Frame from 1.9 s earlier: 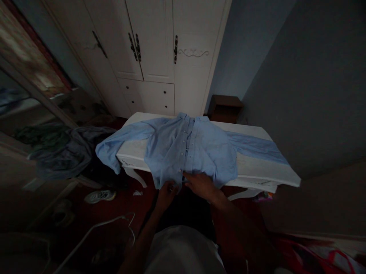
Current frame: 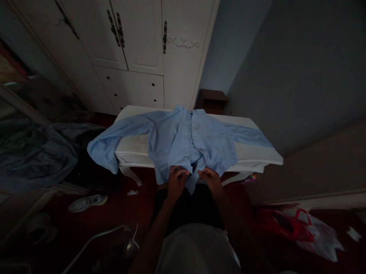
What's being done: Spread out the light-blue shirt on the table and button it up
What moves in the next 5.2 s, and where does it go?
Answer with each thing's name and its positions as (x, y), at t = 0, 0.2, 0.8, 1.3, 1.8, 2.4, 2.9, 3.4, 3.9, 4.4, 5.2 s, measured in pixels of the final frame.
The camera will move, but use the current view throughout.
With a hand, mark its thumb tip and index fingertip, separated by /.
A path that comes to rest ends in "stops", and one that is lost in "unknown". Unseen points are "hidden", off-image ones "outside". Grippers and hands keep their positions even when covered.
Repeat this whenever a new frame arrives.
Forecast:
light-blue button-up shirt: (192, 142) (191, 142) (190, 139) (192, 139) (194, 138) stops
left hand: (189, 172)/(189, 173) (187, 174)/(189, 174) (192, 171)/(192, 173) (193, 169)/(192, 171) (197, 173)/(199, 171) (201, 171)/(204, 169) (201, 169)/(204, 164) (199, 170)/(203, 164) (205, 172)/(204, 164) (201, 167)/(199, 164) (198, 168)/(201, 165)
right hand: (198, 171)/(201, 177) (198, 171)/(198, 174) (200, 168)/(201, 164) (205, 165)/(203, 164) (204, 169)/(203, 165) (206, 170)/(205, 166) (207, 167)/(207, 163) (207, 167)/(207, 163) (210, 167)/(208, 163) (203, 171)/(203, 157) (201, 168)/(195, 164)

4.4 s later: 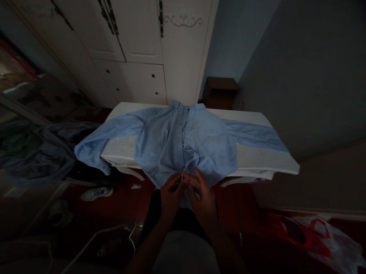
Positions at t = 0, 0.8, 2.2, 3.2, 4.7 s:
right hand: (188, 184)/(190, 168) (188, 180)/(180, 175) (191, 181)/(186, 183) (192, 181)/(187, 181) (193, 176)/(192, 170)

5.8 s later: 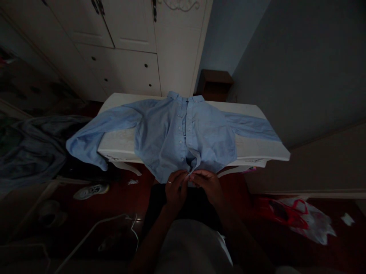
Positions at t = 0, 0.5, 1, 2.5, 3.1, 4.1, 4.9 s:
left hand: (186, 178)/(189, 174) (189, 178)/(188, 174) (188, 174)/(188, 176) (176, 178)/(176, 177) (181, 164)/(182, 160) (183, 160)/(186, 161) (184, 160)/(187, 163)
right hand: (191, 176)/(190, 177) (192, 176)/(191, 178) (192, 176)/(191, 178) (207, 164)/(205, 161) (189, 158)/(183, 158) (190, 159)/(187, 160) (190, 160)/(185, 161)

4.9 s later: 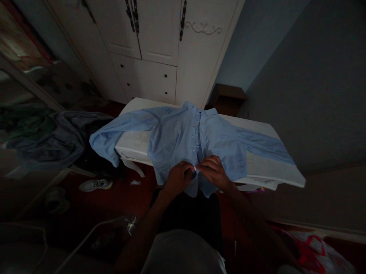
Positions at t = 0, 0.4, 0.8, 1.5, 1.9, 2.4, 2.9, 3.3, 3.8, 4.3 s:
left hand: (193, 169)/(196, 172) (193, 169)/(197, 172) (199, 175)/(196, 169) (194, 170)/(196, 166) stops
right hand: (200, 169)/(195, 170) (201, 170)/(194, 169) (200, 169)/(193, 166) (200, 166)/(194, 166) (199, 163)/(195, 165) (204, 166)/(204, 164) (201, 165)/(196, 166) (198, 164)/(195, 165) (198, 166)/(195, 165) (198, 166)/(197, 168)

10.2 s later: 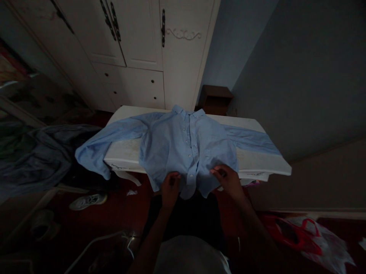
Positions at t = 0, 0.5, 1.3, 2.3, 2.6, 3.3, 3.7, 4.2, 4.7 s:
left hand: (180, 176)/(178, 175) (152, 167)/(140, 168) (131, 168)/(130, 166) (186, 157)/(188, 157) (186, 157)/(188, 157) (186, 157)/(189, 157) (186, 157)/(189, 157) (187, 156)/(190, 156) (186, 159)/(189, 155)
right hand: (212, 170)/(215, 171) (229, 173)/(232, 180) (243, 173)/(242, 176) (198, 160)/(192, 160) (197, 163)/(195, 165) (196, 159)/(191, 162) (191, 158)/(192, 160) (191, 158)/(189, 159) (190, 157)/(188, 159)

